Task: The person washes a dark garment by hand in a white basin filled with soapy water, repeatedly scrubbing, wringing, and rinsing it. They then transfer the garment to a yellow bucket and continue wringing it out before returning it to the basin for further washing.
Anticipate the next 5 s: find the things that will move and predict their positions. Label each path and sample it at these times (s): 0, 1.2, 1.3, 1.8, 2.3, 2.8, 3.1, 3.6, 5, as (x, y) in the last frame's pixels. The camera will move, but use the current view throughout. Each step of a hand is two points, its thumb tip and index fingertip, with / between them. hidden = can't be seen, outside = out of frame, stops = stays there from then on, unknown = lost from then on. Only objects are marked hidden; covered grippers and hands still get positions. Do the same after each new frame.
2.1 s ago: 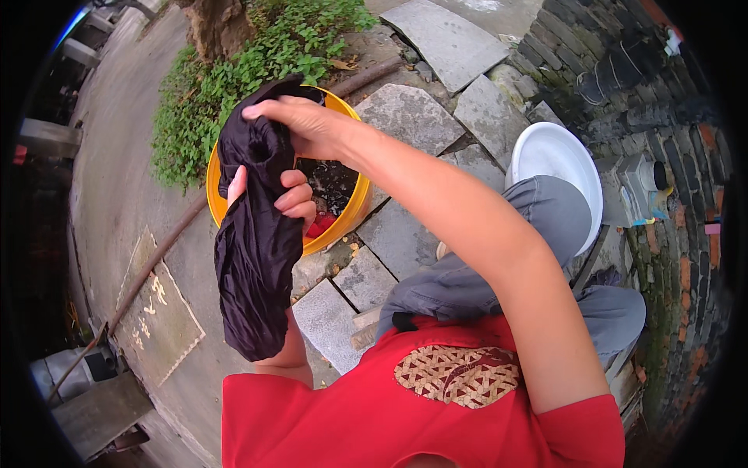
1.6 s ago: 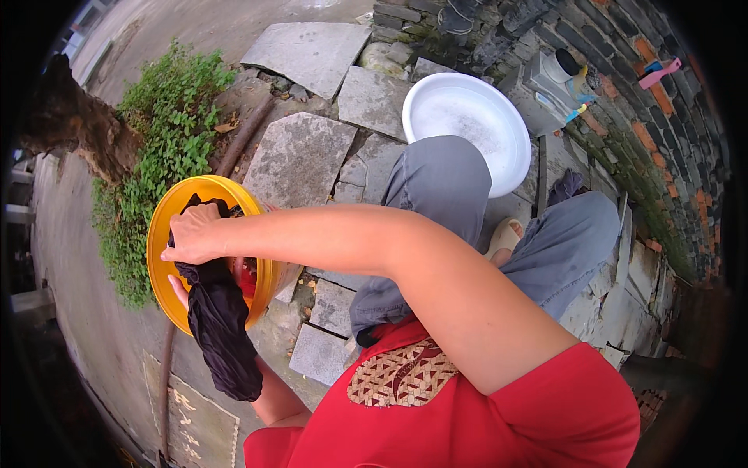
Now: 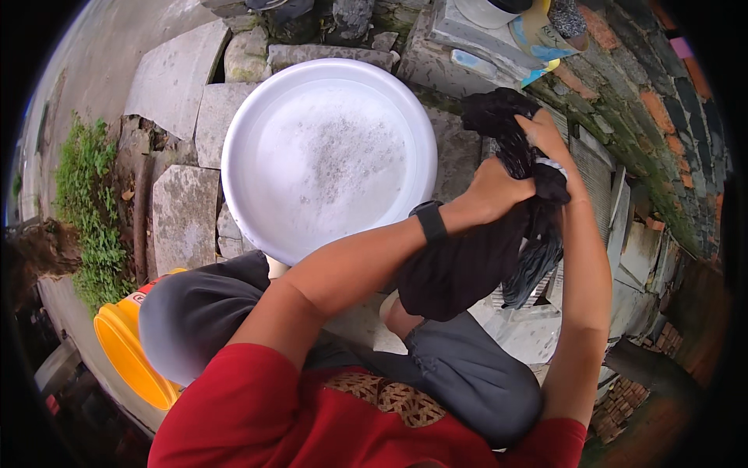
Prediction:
dark purple-black garment: (491, 222) (454, 169) (459, 166) (496, 190) (498, 189) (498, 183) (489, 196) (413, 133) (320, 153)
left hand: (540, 187)/(529, 168) (463, 108)/(491, 132) (474, 103)/(503, 131) (508, 129)/(525, 131) (497, 131)/(496, 145) (500, 121)/(494, 125) (484, 108)/(473, 132) (396, 42)/(403, 59) (284, 236)/(285, 231)
right hand: (511, 113)/(517, 122) (524, 107)/(508, 94) (525, 105)/(506, 95) (538, 107)/(513, 100) (477, 93)/(496, 105) (526, 104)/(508, 73) (500, 86)/(492, 91) (466, 71)/(461, 47) (340, 129)/(330, 112)

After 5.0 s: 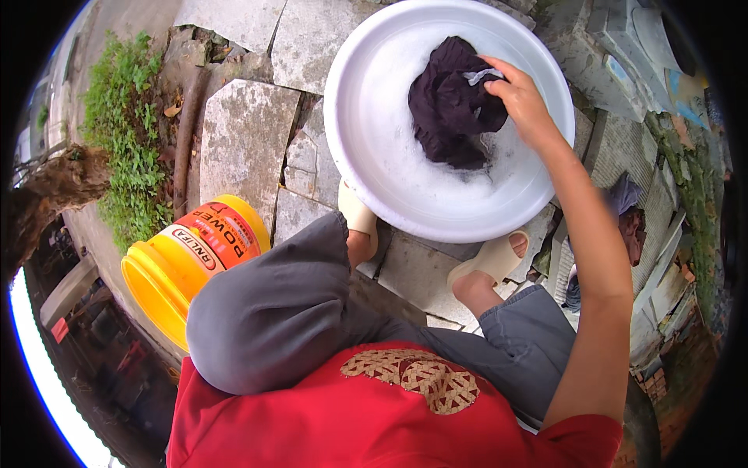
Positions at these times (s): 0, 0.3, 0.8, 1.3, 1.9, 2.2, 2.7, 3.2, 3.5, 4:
dark purple-black garment: (453, 102) (453, 113) (462, 122) (475, 103) stops
left hand: (367, 174)/(368, 168) (363, 177)/(367, 170) (362, 183)/(371, 176) (373, 179)/(381, 171) (366, 183)/(376, 173) (376, 177)/(378, 167) (359, 188)/(373, 181) (375, 179)/(377, 170) (358, 195)/(359, 190) (318, 227)/(316, 230)
right hand: (489, 86)/(475, 60) (497, 81)/(479, 57) (509, 92)/(496, 71) (512, 296)/(503, 309) (504, 314)/(495, 323) (493, 278)/(485, 286) (497, 332)/(489, 339) (491, 296)/(483, 301) (486, 262)/(479, 266) (504, 279)/(498, 282)

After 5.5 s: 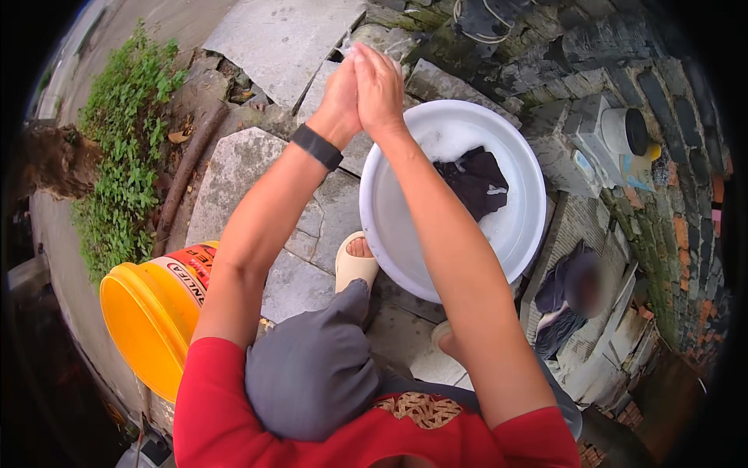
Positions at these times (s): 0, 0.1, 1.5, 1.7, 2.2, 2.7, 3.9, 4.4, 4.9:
dark purple-black garment: (473, 183) (473, 183) (463, 201) (445, 203) (453, 175) (453, 204) (444, 205) (447, 206) (434, 202)
left hand: (360, 55)/(387, 58) (366, 51)/(395, 57) (441, 195)/(443, 174) (419, 216)/(432, 163) (440, 139)/(445, 155) (442, 212)/(444, 159) (433, 206)/(428, 178) (461, 196)/(459, 182) (445, 220)/(446, 210)
right hand: (377, 57)/(370, 57) (375, 54)/(373, 49) (485, 203)/(494, 188) (451, 201)/(469, 169) (472, 157)/(470, 153) (449, 204)/(464, 173) (447, 193)/(452, 175) (488, 206)/(500, 179) (475, 209)/(476, 201)

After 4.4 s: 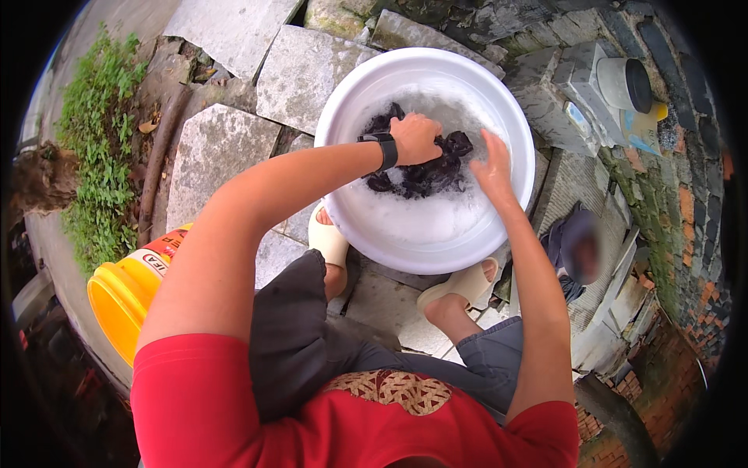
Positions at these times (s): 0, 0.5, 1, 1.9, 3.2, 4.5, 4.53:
dark purple-black garment: (421, 164) (406, 160) (408, 177) (446, 174) (503, 260) (578, 273) (571, 282)
left hand: (435, 151)/(433, 137) (415, 180)/(417, 168) (445, 155)/(426, 144) (466, 178)/(452, 161) (695, 111)/(670, 100) (644, 110)/(600, 3) (680, 202)/(655, 66)
right hand: (470, 162)/(482, 131) (456, 165)/(457, 156) (472, 171)/(467, 168) (508, 173)/(492, 142) (483, 144)/(493, 122) unknown

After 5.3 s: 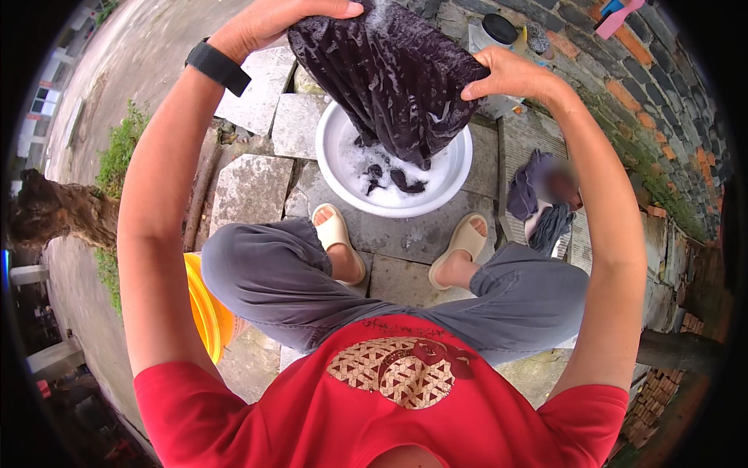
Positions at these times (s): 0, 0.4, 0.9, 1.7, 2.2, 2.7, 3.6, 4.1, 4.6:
dark purple-black garment: (392, 80) (388, 78) (408, 112) (402, 104) (396, 115) (425, 150) (399, 113) (405, 83) (413, 38)
left hand: (365, 10)/(376, 9) (352, 4)/(361, 2) (429, 97)/(428, 97) (329, 58)/(329, 30) (331, 84)/(331, 62) (364, 187)/(362, 161) (332, 49)/(332, 38) unknown
right hand: (464, 95)/(479, 88) (443, 54)/(448, 39) (458, 73)/(440, 52) (525, 91)/(538, 77) (529, 97)/(522, 92) (553, 115)/(540, 111) (515, 132)/(505, 89) unknown

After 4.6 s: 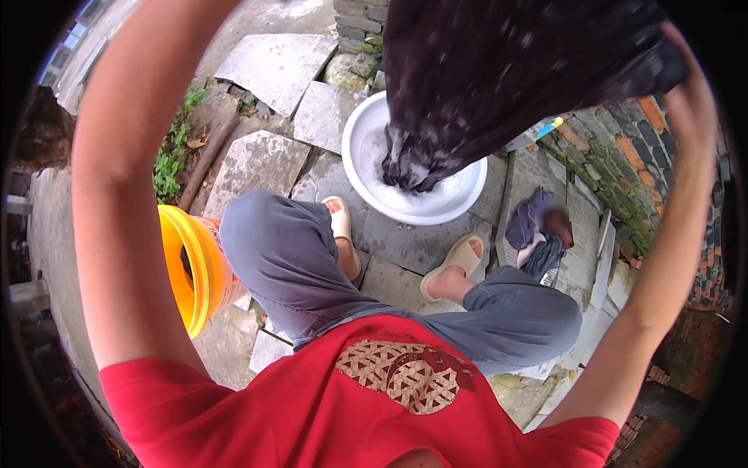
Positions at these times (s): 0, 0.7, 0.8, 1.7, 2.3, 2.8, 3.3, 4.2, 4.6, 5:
dark purple-black garment: (497, 70) (408, 168) (409, 178) (406, 171) (411, 181) (413, 167) (407, 181) (415, 153) (406, 158) (390, 135)
left hand: outside (403, 130)/(390, 121) (404, 142)/(395, 133) (403, 123)/(411, 129) (389, 136)/(384, 134) (403, 120)/(409, 126) (394, 140)/(388, 135) (398, 127)/(398, 127) (381, 130)/(383, 133) (349, 95)/(353, 91)
right hand: (645, 46)/(633, 18) (436, 139)/(440, 127) (416, 146)/(422, 134) (395, 120)/(402, 123) (422, 136)/(429, 134) (406, 113)/(411, 119) (404, 147)/(407, 136) (417, 103)/(417, 96) (446, 192)/(450, 192) (420, 178)/(424, 165)

